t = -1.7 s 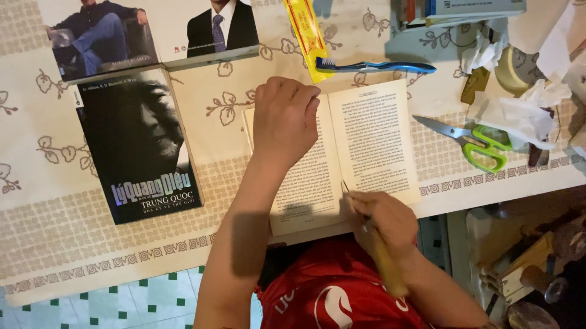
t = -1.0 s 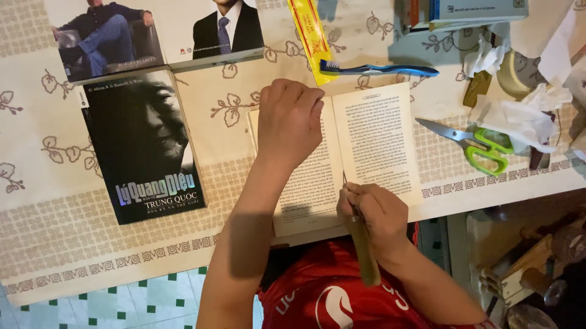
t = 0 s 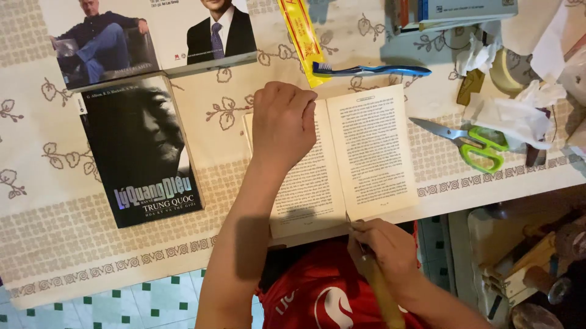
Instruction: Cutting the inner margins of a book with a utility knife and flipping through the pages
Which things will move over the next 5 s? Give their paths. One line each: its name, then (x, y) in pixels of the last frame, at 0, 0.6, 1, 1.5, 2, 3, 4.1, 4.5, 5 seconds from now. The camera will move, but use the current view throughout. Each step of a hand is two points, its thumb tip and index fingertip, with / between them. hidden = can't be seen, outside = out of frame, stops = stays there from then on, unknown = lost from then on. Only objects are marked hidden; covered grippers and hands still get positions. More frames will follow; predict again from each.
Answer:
wooden-handled knife: (375, 278) (388, 274) (385, 262) (478, 222) (437, 141) (463, 119) stops
left hand: (309, 103)/(312, 100) (309, 104)/(314, 101) (310, 105)/(309, 102) (308, 100)/(307, 107) (310, 104)/(310, 103) (276, 93)/(281, 91) (321, 125)/(310, 87) stops
right hand: (351, 233)/(355, 237) (374, 236)/(368, 235) (358, 219)/(366, 226) (442, 179)/(444, 189) (474, 167)/(461, 161) (332, 222)/(330, 210) (332, 107)/(333, 92) (337, 97)/(339, 94) (329, 107)/(333, 101)

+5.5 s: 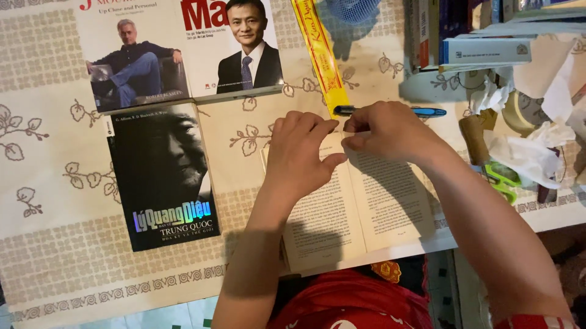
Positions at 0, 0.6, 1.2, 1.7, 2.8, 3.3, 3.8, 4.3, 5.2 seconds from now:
paperback book with orange and yellow cover: (352, 194) (354, 193) (356, 196) (362, 204) (364, 207) (358, 200) (359, 200) (362, 198) (352, 196)
left hand: (344, 158)/(335, 125) (344, 157)/(334, 127) (332, 151)/(332, 139) (324, 137)/(330, 132) (364, 187)/(370, 177) (322, 157)/(322, 136) (324, 158)/(332, 140) (357, 169)/(330, 138) (351, 146)/(337, 136)
right hand: (349, 146)/(355, 141) (347, 143)/(353, 144) (422, 184)/(421, 140) (349, 258)/(352, 249) (375, 252)/(377, 244) (407, 232)/(414, 240) (403, 226)/(411, 246) (383, 239)/(394, 223) (353, 240)/(362, 202)

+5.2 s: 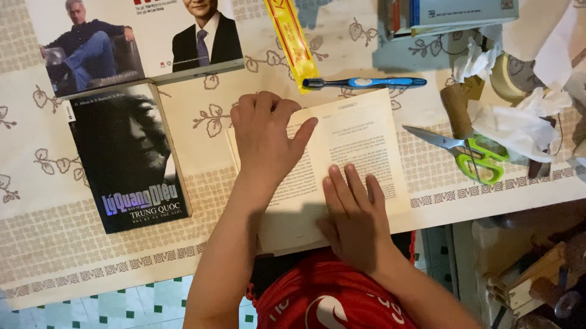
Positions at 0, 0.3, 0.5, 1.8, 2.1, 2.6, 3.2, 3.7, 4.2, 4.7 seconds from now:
left hand: (313, 121)/(296, 111) (304, 115)/(297, 114) (297, 113)/(295, 116) (302, 122)/(287, 106) (286, 111)/(276, 113) (272, 111)/(305, 106) (278, 111)/(293, 106) (293, 128)/(289, 112) (280, 116)/(278, 115) (265, 108)/(261, 96)
right hand: (319, 219)/(326, 180) (310, 179)/(320, 144) (305, 153)/(311, 120) (306, 131)/(308, 101) (304, 129)/(305, 98) (354, 91)/(329, 72) (366, 110)/(368, 51) (371, 101)/(364, 72) stops

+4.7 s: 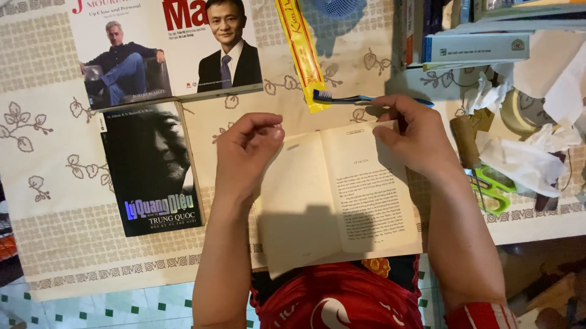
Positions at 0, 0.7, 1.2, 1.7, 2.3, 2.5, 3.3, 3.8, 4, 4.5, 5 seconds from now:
paperback book with orange and yellow cover: (331, 196) (328, 194) (323, 198) (323, 202) (325, 202) (326, 202) (331, 195) (332, 195) (332, 195) (329, 199) (336, 224)
left hand: (281, 134)/(277, 122) (299, 144)/(314, 132) (298, 146)/(296, 135) (335, 183)/(300, 138) (312, 161)/(286, 143) (306, 157)/(288, 144) (331, 171)/(315, 133) (335, 169)/(311, 126) (336, 171)/(312, 127) (337, 168)/(313, 129) (308, 285)/(319, 211)
right hand: (382, 131)/(375, 104) (379, 136)/(377, 107) (365, 152)/(355, 136) (370, 313)/(378, 317) (328, 252)/(326, 225) (335, 248)/(331, 222) (351, 246)/(347, 225) (353, 247)/(351, 231) (353, 249)/(357, 232) (354, 266)/(349, 256) (363, 267)/(371, 236)

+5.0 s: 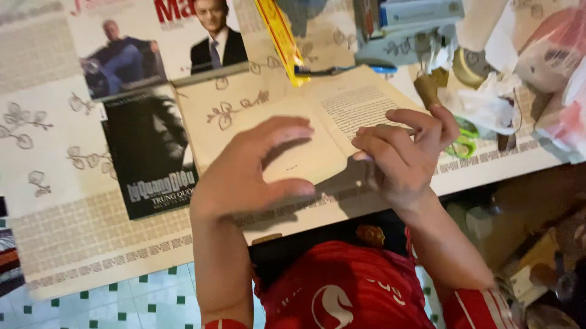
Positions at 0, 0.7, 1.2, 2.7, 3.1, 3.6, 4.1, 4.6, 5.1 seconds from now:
paperback book with orange and yellow cover: (328, 131) (330, 88) (331, 75) (306, 164) (335, 152) (331, 148) (333, 145) stops
left hand: (311, 184)/(313, 130) (309, 108)/(300, 101) (305, 95)/(298, 95) (307, 180)/(310, 170) (289, 177)/(287, 189) (276, 176)/(257, 166) (319, 122)/(301, 102) (318, 118)/(307, 98) (311, 100)/(306, 100)
right hand: (354, 155)/(358, 141) (345, 108)/(357, 86) (350, 112)/(344, 92) (329, 228)/(338, 184) (384, 185)/(386, 172) (329, 189)/(332, 165) (337, 184)/(334, 170) (340, 177)/(333, 169) (343, 178)/(333, 169)

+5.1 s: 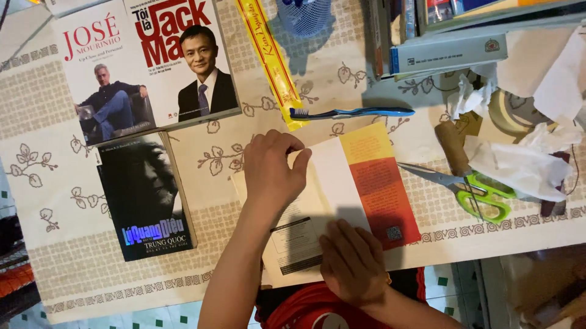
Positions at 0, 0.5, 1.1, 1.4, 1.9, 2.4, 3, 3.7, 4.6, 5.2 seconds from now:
paperback book with orange and yellow cover: (324, 207) (326, 210) (323, 219) (321, 223) (318, 214) (307, 225) (314, 218) (316, 214) stops
left hand: (304, 152)/(299, 152) (304, 147)/(299, 154) (271, 174)/(279, 151) (244, 156)/(257, 153) (218, 149)/(238, 148) (291, 188)/(279, 168) (304, 197)/(289, 158) (310, 212)/(316, 204) (311, 204)/(319, 207) (295, 169)/(286, 149)
right hand: (329, 254)/(320, 240) (328, 259)/(322, 243) (319, 262)/(318, 234) (312, 282)/(315, 258) (363, 270)/(359, 247) (324, 269)/(322, 257) (328, 258)/(321, 237) (355, 262)/(344, 246) outside (328, 243)/(324, 214)

